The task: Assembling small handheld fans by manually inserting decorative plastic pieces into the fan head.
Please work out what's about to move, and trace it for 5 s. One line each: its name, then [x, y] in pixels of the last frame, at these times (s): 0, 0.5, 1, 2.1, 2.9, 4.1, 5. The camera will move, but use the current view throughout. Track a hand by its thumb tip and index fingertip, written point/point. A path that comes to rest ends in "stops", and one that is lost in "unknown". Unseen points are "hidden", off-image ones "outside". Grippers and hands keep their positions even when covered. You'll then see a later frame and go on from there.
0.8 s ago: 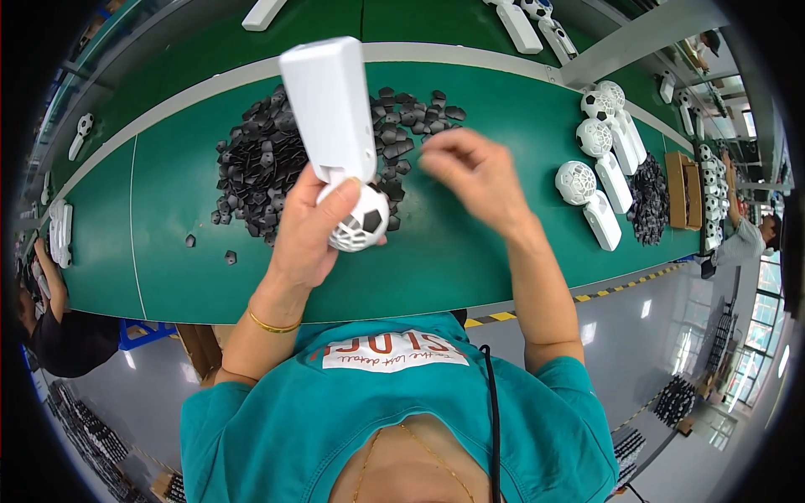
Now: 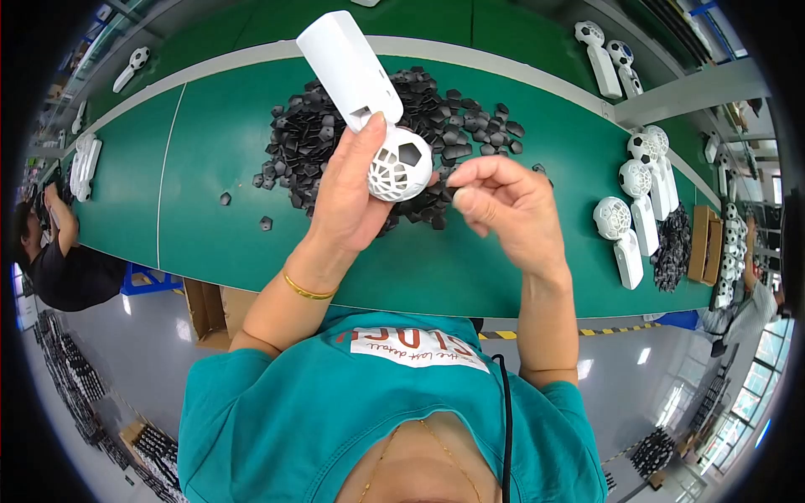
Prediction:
white handheld fan with soccer-ball head: [369, 107] [359, 116] [358, 122] [336, 120] [353, 118] [338, 145] [383, 200]
black pentagon plastic piece: [449, 192] [413, 186] [408, 199] [379, 189] [416, 116] [374, 143] hidden
black pentagon plastic piece: hidden hidden hidden [517, 144] [420, 157] [391, 189] hidden
left hand: [375, 118]/[396, 109] [358, 119]/[387, 111] [355, 127]/[393, 123] [331, 123]/[366, 117] [332, 102]/[391, 88] [300, 131]/[364, 100] [425, 207]/[411, 120]
right hand: [461, 186]/[458, 178] [417, 191]/[422, 176] [410, 196]/[430, 179] [526, 149]/[532, 145] [430, 162]/[436, 159] [384, 197]/[411, 105] [516, 151]/[522, 131]

